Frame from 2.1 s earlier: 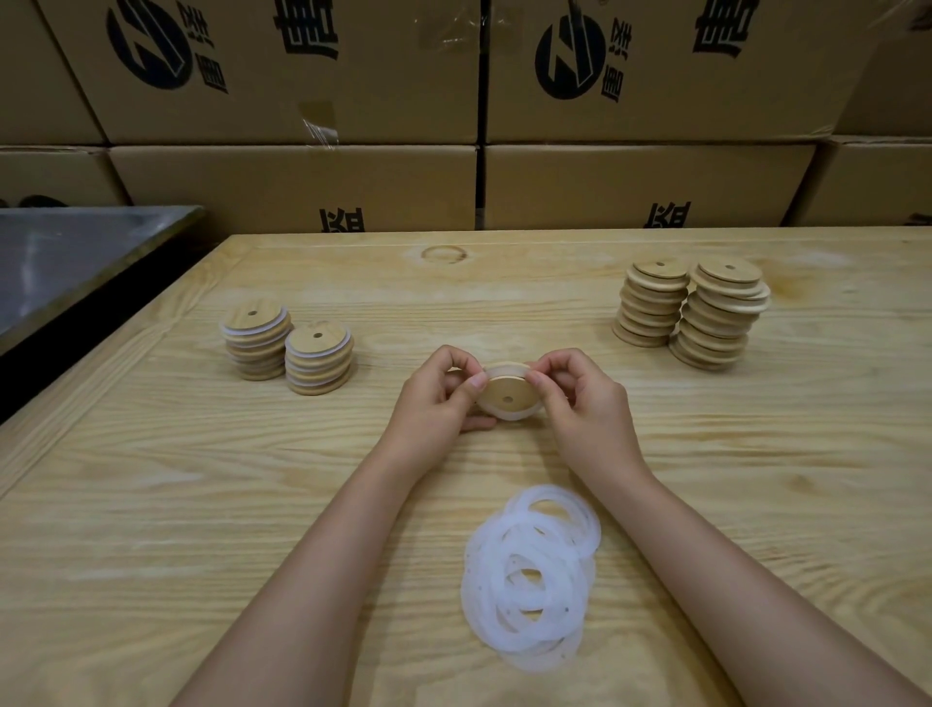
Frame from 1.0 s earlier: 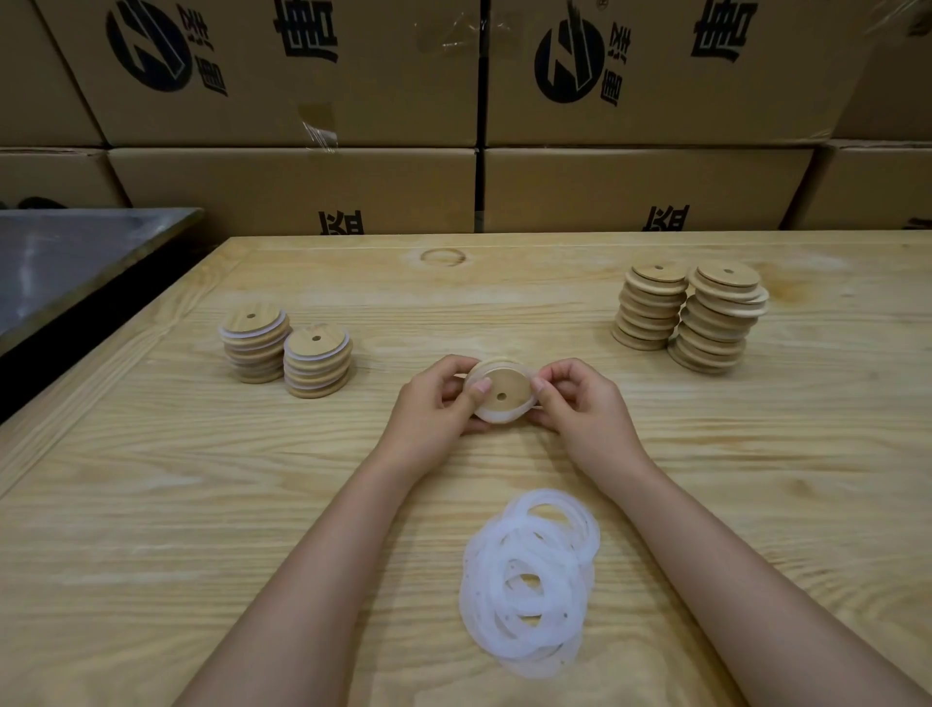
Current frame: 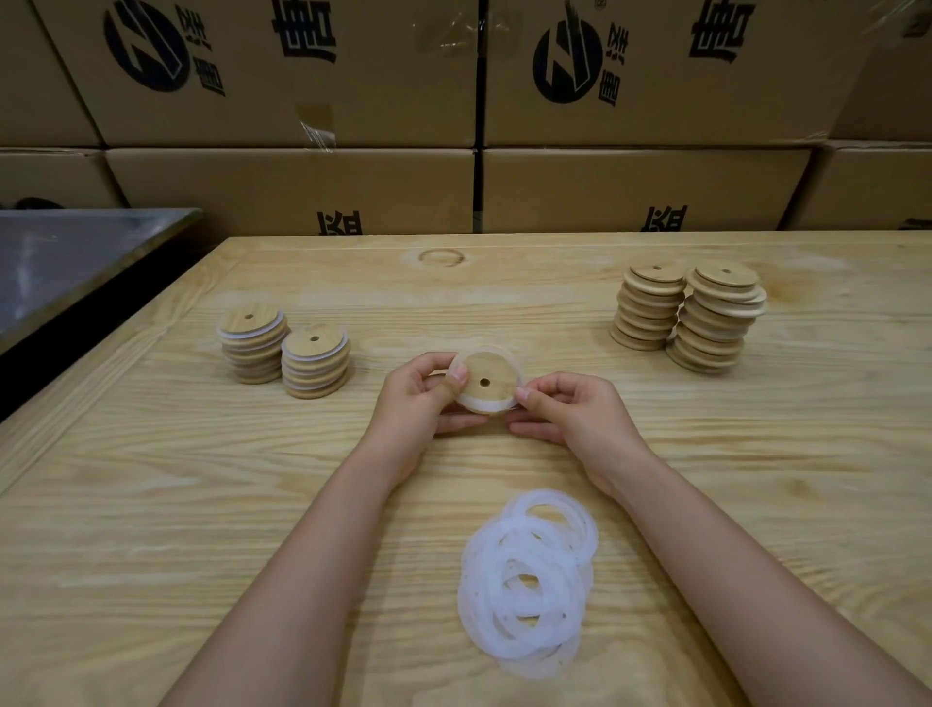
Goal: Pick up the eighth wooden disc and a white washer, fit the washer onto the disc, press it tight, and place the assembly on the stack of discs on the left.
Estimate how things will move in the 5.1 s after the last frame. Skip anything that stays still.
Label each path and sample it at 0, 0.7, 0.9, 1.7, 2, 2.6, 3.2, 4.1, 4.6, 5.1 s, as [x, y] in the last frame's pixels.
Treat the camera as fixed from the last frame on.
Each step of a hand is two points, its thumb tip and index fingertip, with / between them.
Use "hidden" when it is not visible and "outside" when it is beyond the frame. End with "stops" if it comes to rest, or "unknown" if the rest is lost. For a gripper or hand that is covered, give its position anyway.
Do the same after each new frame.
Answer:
wooden disc with center hole: [486, 382] [471, 374] [477, 370] [475, 368] [479, 366] [477, 368] [480, 360] [463, 379] [467, 376] [467, 369]
translucent white washer: [488, 380] [474, 374] [478, 369] [477, 368] [479, 365] [477, 368] [480, 360] [466, 381] [469, 378] [468, 371]
left hand: [465, 367]/[476, 362] [448, 358]/[466, 361] [457, 360]/[465, 357] [460, 366]/[453, 359] [465, 369]/[464, 354] [467, 366]/[461, 362] [471, 363]/[471, 357] [462, 353]/[469, 362] [456, 349]/[467, 354] [445, 349]/[465, 351]
right hand: [512, 392]/[515, 399] [495, 398]/[498, 406] [501, 392]/[505, 401] [497, 401]/[502, 412] [501, 392]/[503, 401] [490, 399]/[492, 410] [493, 391]/[497, 401] [489, 396]/[489, 408] [483, 406]/[490, 419] [481, 398]/[484, 415]

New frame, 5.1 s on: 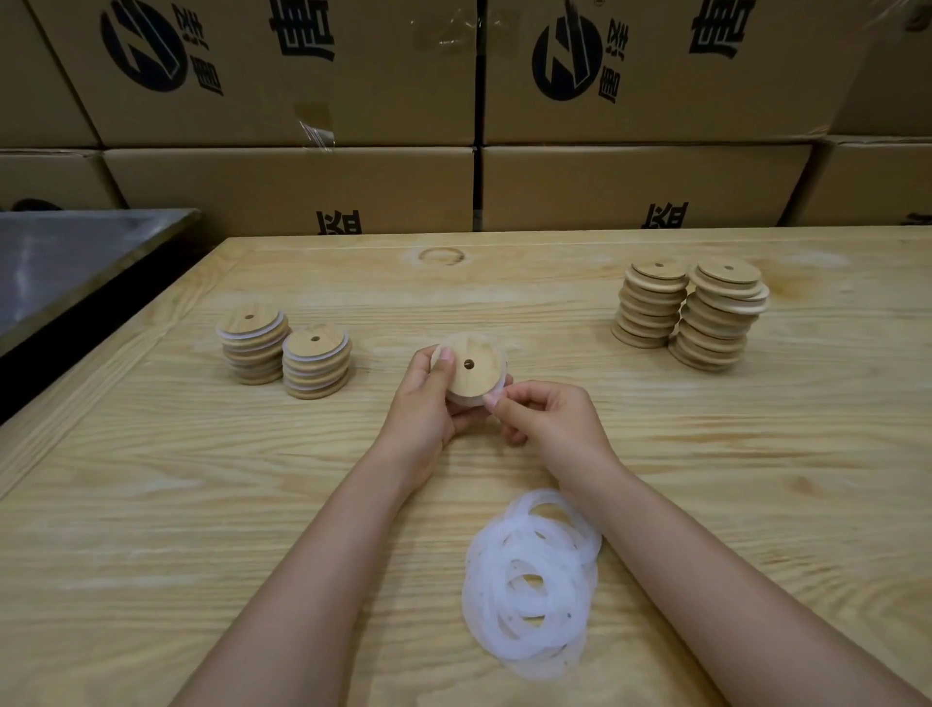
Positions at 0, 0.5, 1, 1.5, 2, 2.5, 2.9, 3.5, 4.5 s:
wooden disc with center hole: [469, 369] [479, 372] [475, 365] [476, 367] [481, 374] [496, 385] [489, 390] [469, 375] [310, 331]
translucent white washer: [470, 370] [478, 373] [475, 362] [477, 364] [484, 372] [499, 385] [489, 387] [469, 375] [310, 331]
left hand: [446, 348]/[466, 350] [478, 376]/[488, 339] [450, 338]/[496, 362] [463, 342]/[476, 333] [507, 411]/[480, 338] [506, 414]/[498, 347] [496, 400]/[499, 374] [475, 376]/[470, 351] [298, 320]/[269, 319]
right hand: [484, 397]/[487, 415] [508, 382]/[507, 399] [505, 377]/[508, 368] [515, 382]/[513, 387] [489, 384]/[509, 337] [496, 389]/[508, 350] [522, 377]/[521, 376] [513, 383]/[505, 373] [527, 379]/[511, 384]

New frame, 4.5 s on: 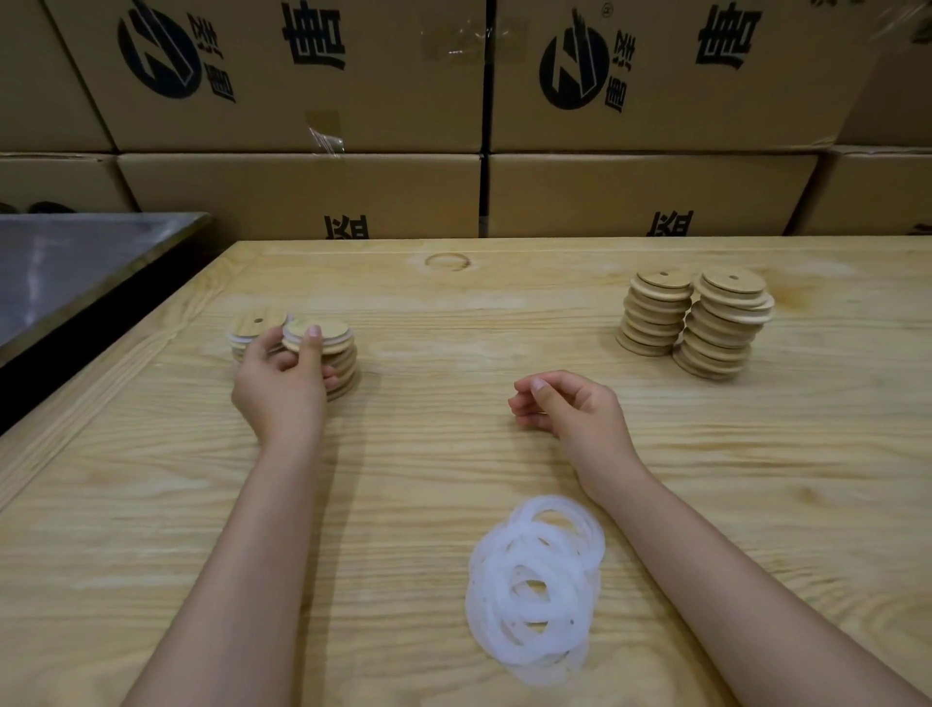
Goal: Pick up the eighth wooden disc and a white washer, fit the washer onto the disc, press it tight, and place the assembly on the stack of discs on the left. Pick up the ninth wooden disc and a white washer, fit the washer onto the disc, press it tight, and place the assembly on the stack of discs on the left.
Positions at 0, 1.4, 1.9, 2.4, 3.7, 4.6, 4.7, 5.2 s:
wooden disc with center hole: [732, 283] [728, 286] [541, 349] [488, 398] [492, 400] [504, 399] stops
left hand: [306, 324]/[278, 323] [420, 379]/[419, 388] [458, 348]/[485, 372] [479, 395]/[496, 398] [479, 403]/[492, 364] [497, 387]/[482, 386] [497, 387]/[482, 388] [488, 383]/[483, 383]
right hand: [531, 386]/[515, 391] [695, 289]/[734, 276] [510, 379]/[539, 343] [524, 419]/[534, 412] [519, 387]/[527, 389] [520, 381]/[524, 380] [522, 378]/[524, 375] [531, 376]/[526, 373]

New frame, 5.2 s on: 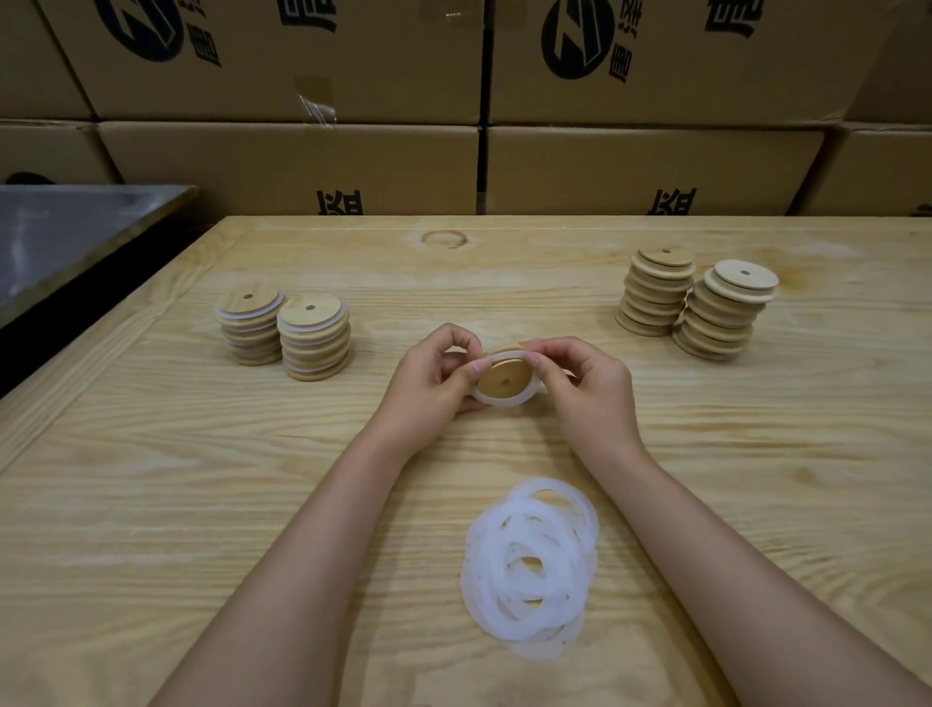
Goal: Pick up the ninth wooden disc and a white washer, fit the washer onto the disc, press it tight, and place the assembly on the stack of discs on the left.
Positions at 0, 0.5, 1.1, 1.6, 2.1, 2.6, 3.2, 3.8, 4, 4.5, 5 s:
wooden disc with center hole: [504, 378] [501, 377] [493, 370] [484, 368] [481, 362] [474, 359] [478, 353] [473, 348] [480, 348] [466, 352] [467, 351]
translucent white washer: [504, 379] [502, 380] [494, 373] [485, 368] [483, 362] [477, 359] [479, 355] [474, 351] [482, 349] [468, 355] [469, 353]
left hand: [485, 361]/[480, 362] [478, 362]/[475, 364] [470, 351]/[469, 333] [464, 351]/[471, 340] [461, 346]/[465, 336] [451, 342]/[462, 337] [456, 341]/[461, 334] [451, 335]/[470, 338] [463, 338]/[462, 335] [460, 339]/[474, 352] [461, 341]/[472, 343]
right hand: [529, 354]/[524, 352] [527, 354]/[521, 356] [518, 371]/[522, 374] [517, 370]/[520, 373] [508, 370]/[514, 378] [505, 371]/[506, 381] [498, 368]/[499, 380] [494, 370]/[498, 381] [492, 371]/[494, 384] [482, 380]/[488, 391] [480, 373]/[485, 389]

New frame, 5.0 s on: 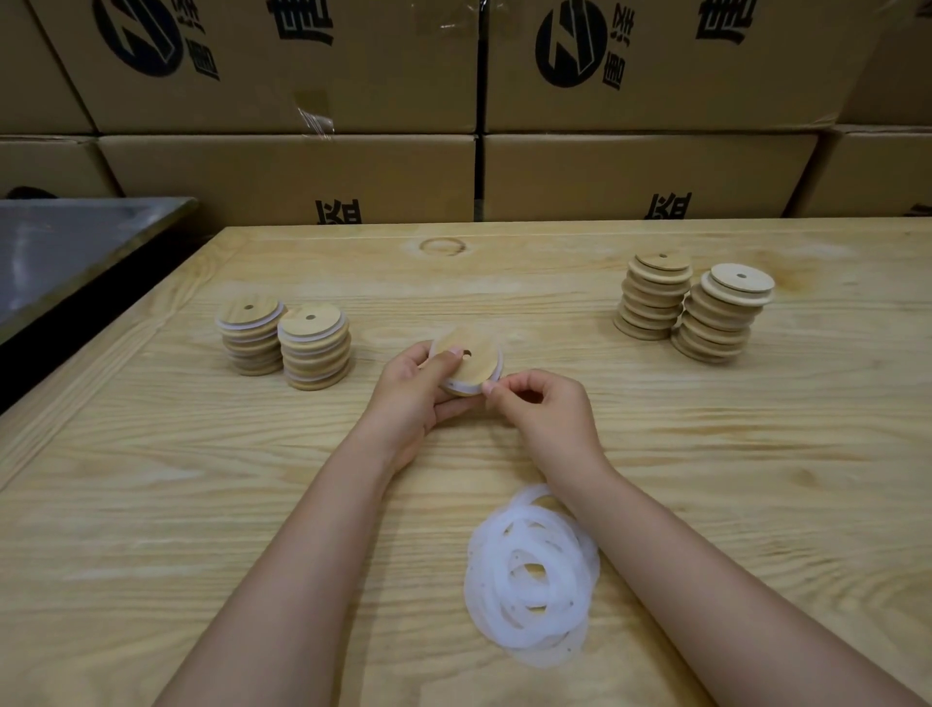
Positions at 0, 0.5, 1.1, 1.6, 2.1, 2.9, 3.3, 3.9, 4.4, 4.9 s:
wooden disc with center hole: [467, 359] [473, 355] [466, 360] [470, 370] [476, 374] [475, 377] [476, 377] [485, 369] [505, 357] [496, 370]
translucent white washer: [469, 360] [474, 356] [468, 363] [472, 366] [476, 370] [475, 372] [476, 374] [485, 368] [505, 357] [496, 370]
left hand: [461, 348]/[472, 350] [471, 351]/[465, 344] [461, 351]/[464, 324] [467, 342]/[480, 355] [500, 391]/[494, 362] [503, 394]/[490, 368] [502, 397]/[490, 370] [496, 398]/[482, 344] [471, 383]/[471, 339] [464, 371]/[458, 369]
right hand: [481, 380]/[485, 396] [489, 378]/[494, 391] [480, 379]/[491, 386] [498, 375]/[495, 369] [516, 366]/[510, 363] [510, 375]/[502, 370] [513, 373]/[498, 372] [511, 366]/[506, 355] [527, 360]/[534, 347] [524, 362]/[525, 356]

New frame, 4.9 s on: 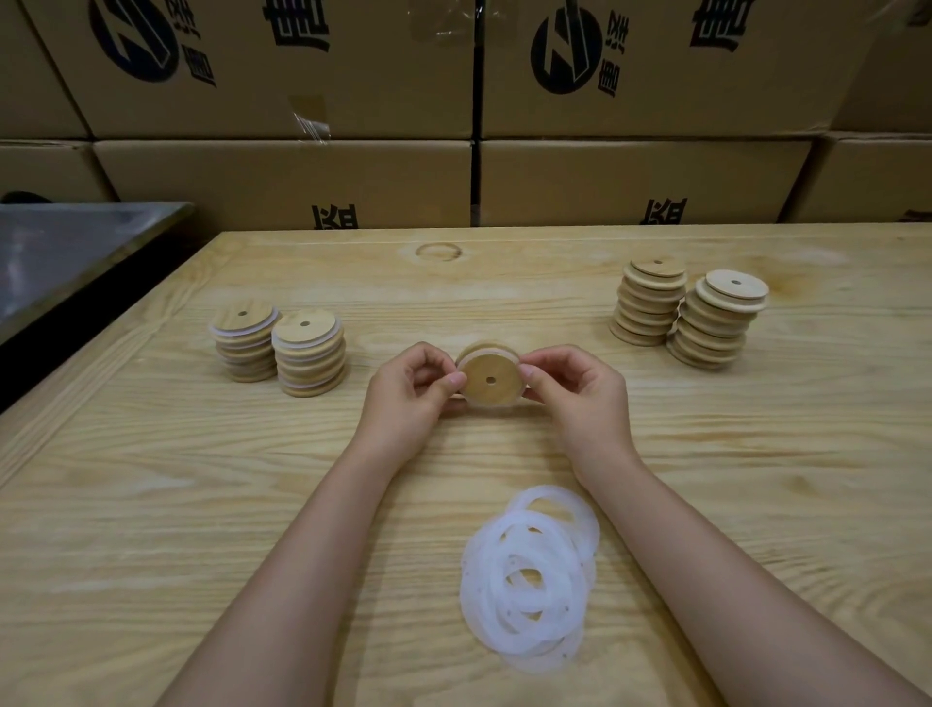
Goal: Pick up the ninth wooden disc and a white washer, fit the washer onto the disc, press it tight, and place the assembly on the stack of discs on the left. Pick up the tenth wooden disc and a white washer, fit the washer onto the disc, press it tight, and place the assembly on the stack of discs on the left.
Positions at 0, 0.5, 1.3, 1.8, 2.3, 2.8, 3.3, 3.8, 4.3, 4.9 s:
wooden disc with center hole: [491, 376] [486, 385] [487, 387] [483, 390] [470, 359] [296, 315] stops
translucent white washer: [491, 376] [486, 385] [487, 385] [483, 390] [470, 360] [296, 316] stops
pale wooden disc with center hole: [734, 289] [734, 289] [734, 289] [734, 289] [734, 289] [734, 289] [734, 289] [734, 289] [729, 287] [494, 348]
left hand: [459, 378]/[453, 376] [467, 389]/[462, 363] [466, 389]/[472, 364] [463, 384]/[465, 362] [454, 363]/[453, 358] [277, 311]/[270, 324] [288, 322]/[246, 325] [436, 381]/[433, 387] [434, 379]/[433, 384] [441, 332]/[470, 359]
right hand: [519, 369]/[520, 362] [514, 374]/[514, 373] [512, 371]/[509, 372] [505, 377]/[493, 355] [509, 371]/[519, 336] [523, 367]/[510, 368] [524, 374]/[508, 376] [646, 321]/[672, 285] [705, 299]/[739, 274] [483, 385]/[491, 331]

